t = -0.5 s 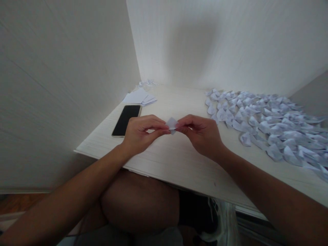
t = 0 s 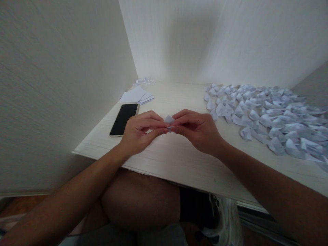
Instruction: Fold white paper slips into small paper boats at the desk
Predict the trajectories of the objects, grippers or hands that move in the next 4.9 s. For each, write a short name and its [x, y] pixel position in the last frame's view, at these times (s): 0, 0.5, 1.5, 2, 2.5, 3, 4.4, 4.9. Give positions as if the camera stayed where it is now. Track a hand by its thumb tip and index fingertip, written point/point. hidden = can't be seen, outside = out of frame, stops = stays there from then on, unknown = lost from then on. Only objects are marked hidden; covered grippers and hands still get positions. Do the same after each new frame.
left hand: [169, 130]/[171, 127] [169, 127]/[170, 127] [167, 122]/[166, 118] [169, 126]/[165, 120] [171, 126]/[161, 123] [171, 126]/[161, 125] [169, 124]/[169, 124] [169, 124]/[168, 119]
right hand: [169, 130]/[169, 129] [169, 125]/[171, 128] [172, 120]/[175, 119] [168, 124]/[171, 124] [170, 125]/[174, 118] [168, 132]/[168, 127] [168, 124]/[170, 127] [169, 124]/[167, 124]

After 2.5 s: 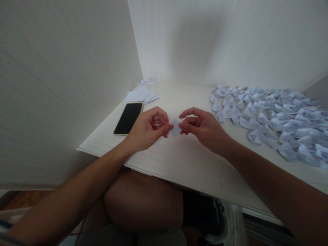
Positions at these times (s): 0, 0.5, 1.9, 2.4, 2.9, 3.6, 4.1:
small white folded paper boat: [175, 127] [173, 127] [174, 125] [176, 125] [174, 125] [178, 118] [182, 114]
left hand: [177, 126]/[167, 122] [177, 126]/[167, 125] [175, 124]/[175, 125] [175, 124]/[174, 120] [174, 129]/[175, 121] [177, 116]/[169, 116] [178, 113]/[175, 118]
right hand: [176, 125]/[180, 119] [174, 132]/[173, 127] [174, 125]/[176, 127] [176, 124]/[173, 124] [178, 127]/[178, 124] [181, 122]/[180, 119] [189, 113]/[188, 120]

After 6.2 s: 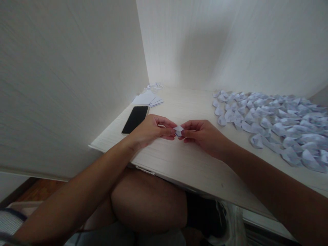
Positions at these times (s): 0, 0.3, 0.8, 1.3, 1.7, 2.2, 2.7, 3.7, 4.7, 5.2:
left hand: [177, 133]/[177, 128] [177, 133]/[176, 130] [181, 126]/[180, 128] [180, 131]/[172, 138] [178, 139]/[172, 144] [180, 128]/[175, 136] [180, 125]/[176, 132] [180, 126]/[172, 132] [179, 130]/[179, 123] [177, 127]/[177, 127]
right hand: [178, 133]/[179, 132] [176, 132]/[177, 133] [184, 125]/[181, 124] [174, 133]/[177, 131] [174, 137]/[176, 133] [183, 128]/[181, 131] [185, 125]/[181, 129] [181, 128]/[177, 124] [181, 126]/[180, 127] [179, 126]/[180, 129]

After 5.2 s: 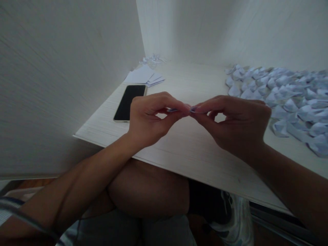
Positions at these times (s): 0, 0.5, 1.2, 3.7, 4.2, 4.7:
white rectangular paper slip: [140, 74] [140, 74] [140, 74] [174, 56] [217, 67] [210, 75]
left hand: [188, 111]/[188, 111] [187, 110]/[186, 107] [184, 112]/[182, 113] [180, 51]/[174, 46] [226, 55]/[212, 62] [195, 80]/[199, 66]
right hand: [192, 110]/[193, 114] [194, 112]/[193, 115] [285, 134]/[274, 132] unknown

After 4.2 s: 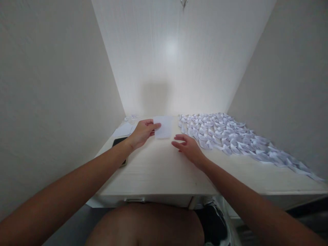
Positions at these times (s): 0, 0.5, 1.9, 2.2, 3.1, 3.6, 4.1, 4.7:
white rectangular paper slip: [162, 127] [164, 128] [166, 131] [166, 132] [164, 133] stops
left hand: [163, 124]/[161, 125] [157, 131]/[157, 124] [164, 130]/[163, 132] [165, 132]/[160, 133] [163, 131]/[161, 126] [162, 132]/[161, 128] stops
right hand: [172, 142]/[174, 139] [170, 124]/[174, 127] [166, 131]/[168, 129] [168, 124]/[166, 128] [165, 130]/[166, 129] stops

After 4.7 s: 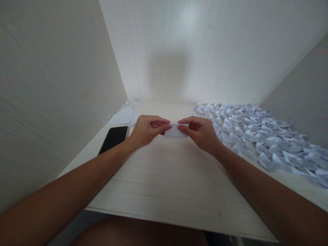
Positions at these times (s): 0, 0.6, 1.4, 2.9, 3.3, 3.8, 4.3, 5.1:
white rectangular paper slip: [176, 131] [177, 131] [177, 137] [178, 141] [180, 139] [178, 137] [179, 134] [179, 131]
left hand: [175, 126]/[171, 123] [174, 127]/[171, 123] [173, 133]/[173, 127] [176, 135]/[173, 124] [178, 132]/[173, 122] [176, 130]/[173, 118] [176, 130]/[175, 121] [179, 133]/[177, 121]
right hand: [176, 127]/[176, 123] [177, 125]/[178, 122] [175, 132]/[175, 135] [173, 129]/[176, 134] [175, 127]/[178, 132] [174, 124]/[181, 131] [175, 123]/[183, 130] [178, 118]/[184, 127]

